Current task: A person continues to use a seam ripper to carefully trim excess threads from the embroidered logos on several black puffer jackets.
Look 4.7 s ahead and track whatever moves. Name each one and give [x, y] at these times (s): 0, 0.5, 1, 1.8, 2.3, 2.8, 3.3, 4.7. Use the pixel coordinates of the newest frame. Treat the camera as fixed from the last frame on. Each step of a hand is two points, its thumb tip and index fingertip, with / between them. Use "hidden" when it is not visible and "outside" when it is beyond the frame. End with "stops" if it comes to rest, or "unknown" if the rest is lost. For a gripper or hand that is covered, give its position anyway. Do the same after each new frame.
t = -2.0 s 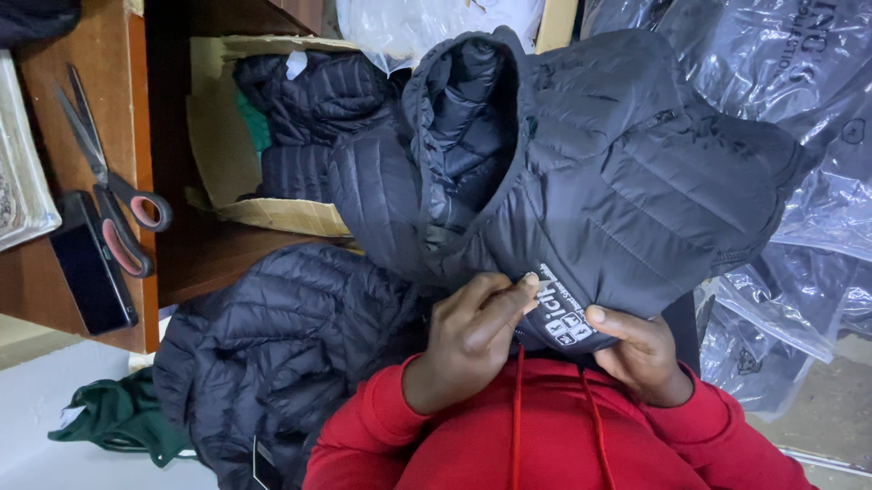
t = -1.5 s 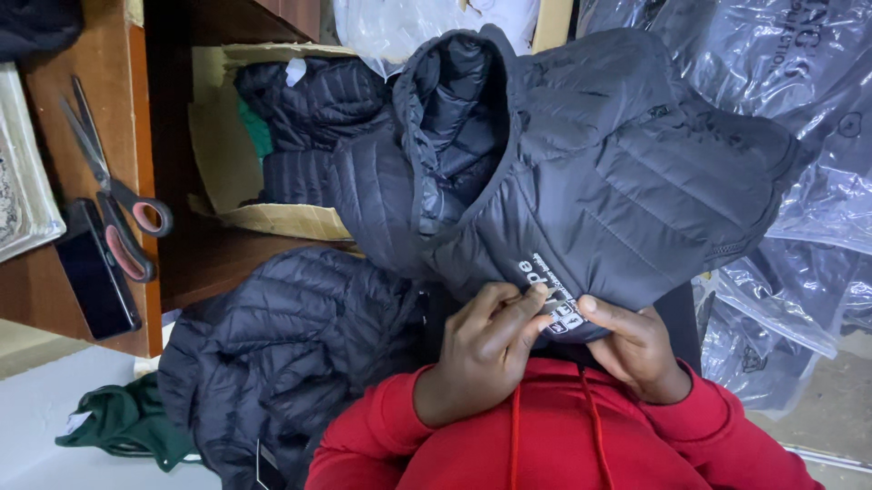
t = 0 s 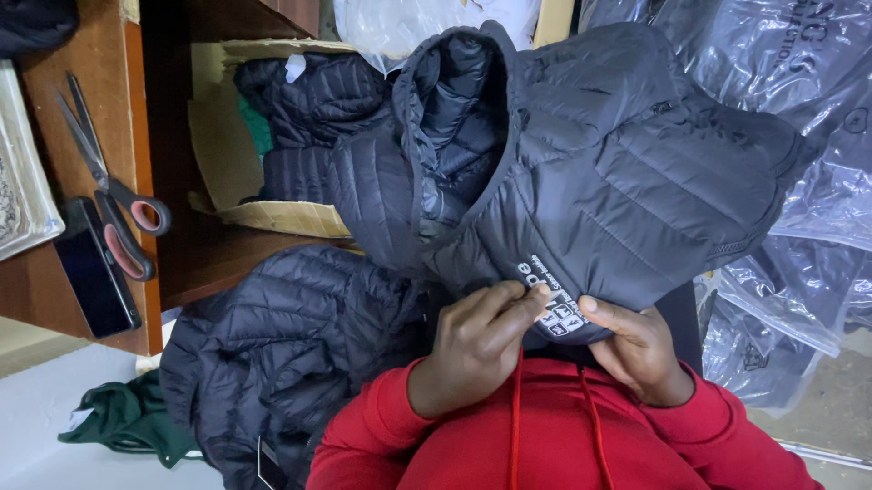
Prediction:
left hand: [529, 313]/[548, 298] [538, 314]/[540, 297] [558, 474]/[602, 462] [569, 342]/[546, 265] [539, 324]/[552, 304] [542, 327]/[554, 305] [531, 330]/[541, 302] [538, 322]/[546, 324]
right hand: [584, 307]/[575, 263] [582, 308]/[568, 264] [599, 285]/[583, 244] [585, 315]/[598, 339] [567, 318]/[559, 294] [567, 320]/[557, 284] [576, 320]/[563, 275] [584, 311]/[571, 266]

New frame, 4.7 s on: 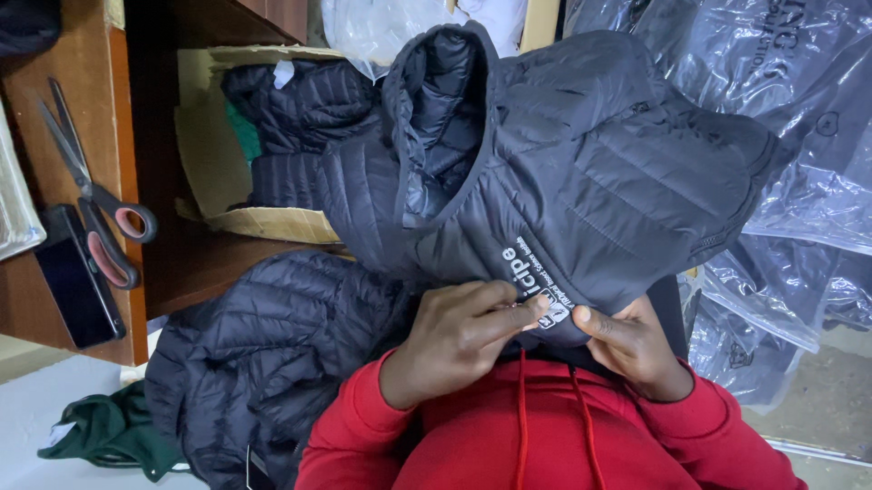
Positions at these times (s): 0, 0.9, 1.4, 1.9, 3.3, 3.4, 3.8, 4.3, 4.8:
small pink-handled thread snips: [529, 309] [533, 311] [526, 315] [528, 311] [543, 315] stops
left hand: [528, 322]/[536, 324] [536, 328]/[545, 304] [527, 338]/[545, 317] [527, 330]/[541, 324] [544, 339]/[541, 305] [545, 338]/[545, 306] [547, 338]/[543, 302] [544, 326]/[548, 304] [541, 323]/[544, 306]
right hand: [573, 311]/[559, 267] [578, 317]/[560, 268] [578, 311]/[555, 270] [577, 304]/[565, 259] [556, 324]/[558, 281] [556, 324]/[560, 278] [552, 321]/[552, 294] [556, 320]/[558, 274] [552, 321]/[553, 283]

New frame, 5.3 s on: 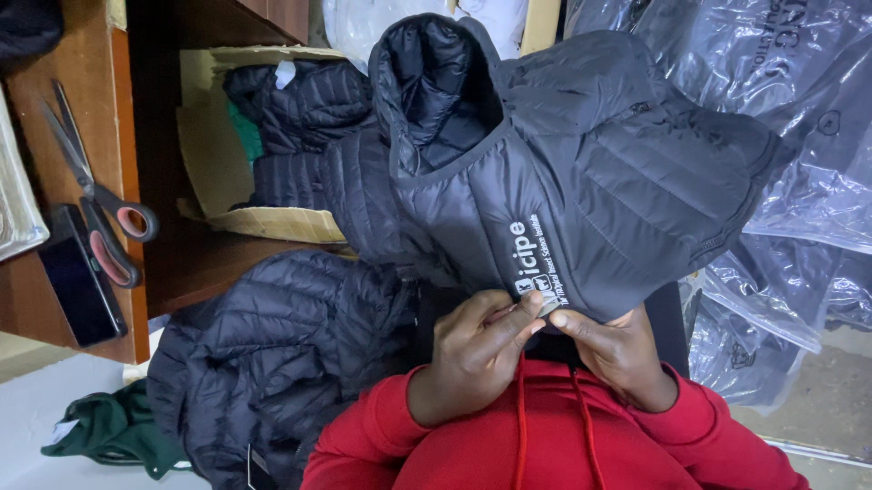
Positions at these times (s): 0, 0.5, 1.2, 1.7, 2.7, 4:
left hand: [537, 326]/[539, 305] [540, 327]/[540, 303] [537, 326]/[537, 306] [530, 320]/[522, 290] [528, 318]/[529, 290] [529, 316]/[535, 293]
right hand: [553, 320]/[555, 277] [552, 319]/[555, 271] [554, 321]/[555, 275] [557, 320]/[554, 265] [562, 321]/[556, 265] [564, 315]/[552, 304]

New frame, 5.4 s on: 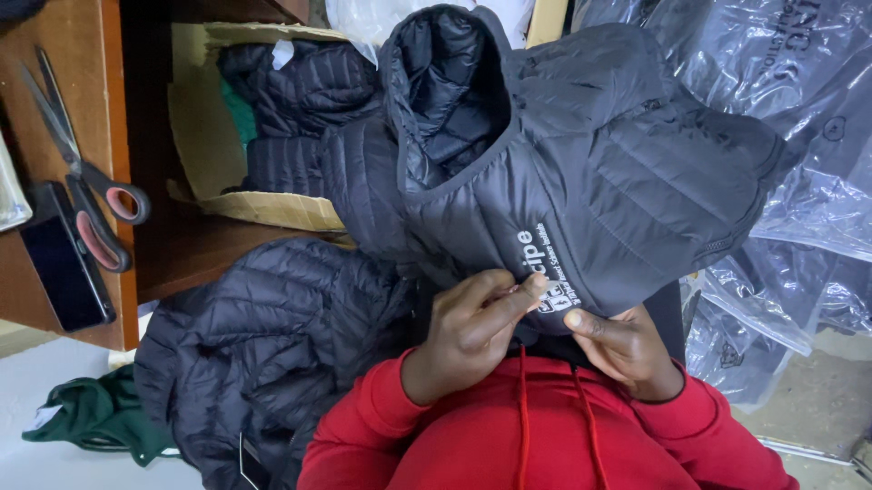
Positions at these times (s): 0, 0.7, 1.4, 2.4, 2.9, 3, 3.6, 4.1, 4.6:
black puffer jacket with white logo: [556, 167] [550, 188] [553, 182] stops
small pink-handled thread snips: [540, 295] [534, 306] [528, 316] [531, 314] [526, 312] [528, 312] [510, 396] [521, 305] [521, 313]
left hand: [526, 304]/[545, 296] [427, 263]/[401, 215] [526, 338]/[527, 303] [527, 333]/[541, 307] [521, 328]/[528, 303] [523, 328]/[528, 304] [520, 398]/[561, 395] [523, 327]/[526, 281] [517, 330]/[530, 300]
right hand: [573, 302]/[553, 283] [581, 311]/[571, 263] [550, 322]/[561, 272] [555, 329]/[562, 276] [551, 326]/[553, 285] [549, 327]/[553, 287] [556, 322]/[566, 264] [571, 334]/[569, 262] [576, 337]/[573, 261]

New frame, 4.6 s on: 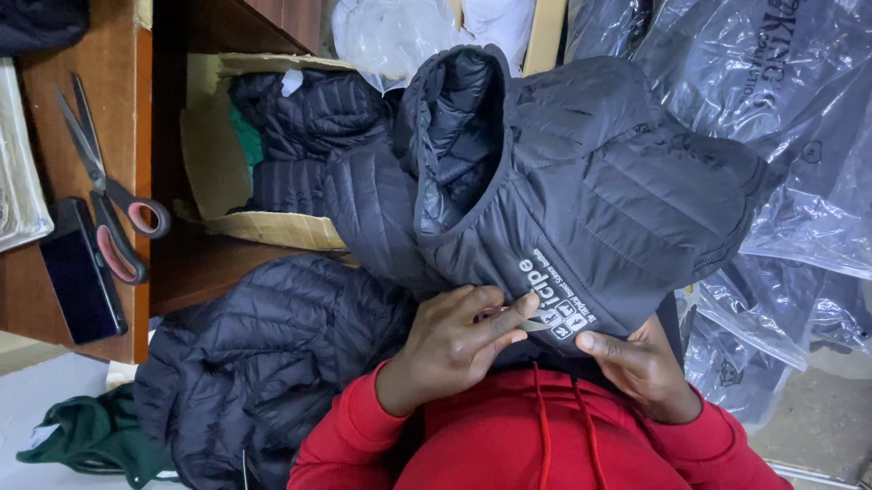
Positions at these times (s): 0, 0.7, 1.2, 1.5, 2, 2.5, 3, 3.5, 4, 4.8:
small pink-handled thread snips: [526, 320] [525, 319] [526, 320] [521, 315] [522, 315] [526, 327] [530, 323] [531, 324] [517, 326] [488, 352]
left hand: [522, 337]/[535, 306] [521, 338]/[536, 307] [523, 337]/[537, 306] [521, 330]/[538, 309] [521, 327]/[537, 310] [520, 345]/[534, 316] [531, 339]/[538, 313] [530, 340]/[537, 315] [527, 352]/[525, 292] [501, 347]/[534, 325]
right hand: [579, 342]/[574, 271] [575, 341]/[572, 272] [578, 343]/[577, 272] [575, 344]/[570, 277] [572, 343]/[571, 277] [580, 339]/[576, 273] [577, 339]/[584, 267] [575, 339]/[582, 270] [583, 339]/[576, 275] [576, 338]/[566, 297]

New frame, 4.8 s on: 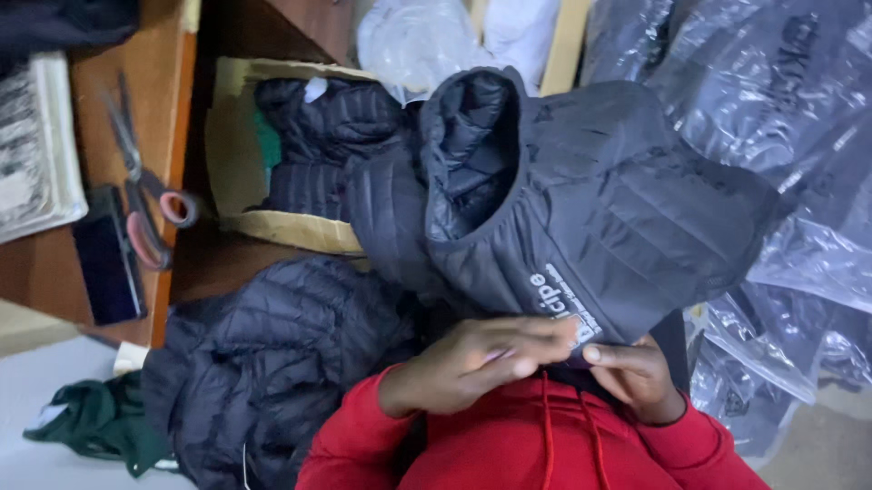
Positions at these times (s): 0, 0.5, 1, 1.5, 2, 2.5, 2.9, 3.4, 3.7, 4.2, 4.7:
black puffer jacket with white logo: [565, 212] [558, 214] [559, 219] [555, 219] [544, 252] [566, 227] [588, 236] [589, 233] stops
small pink-handled thread snips: [501, 354] hidden hidden hidden [532, 347] [558, 366] [574, 377] [597, 370] stops
left hand: [515, 349]/[547, 330] [530, 318]/[552, 289] [539, 345]/[576, 320] [467, 262]/[472, 217] [509, 367]/[567, 316] [506, 282]/[514, 244] [592, 405]/[603, 355] [596, 393]/[606, 360] [600, 391]/[606, 355] stops
right hand: [585, 349]/[576, 307] [574, 351]/[571, 296] [567, 357]/[563, 326] [581, 350]/[573, 297] [654, 386]/[641, 291] [645, 369]/[640, 320] [644, 348]/[628, 312] [646, 349]/[631, 326] [648, 351]/[641, 320] [630, 364]/[638, 347] [638, 352]/[636, 331]

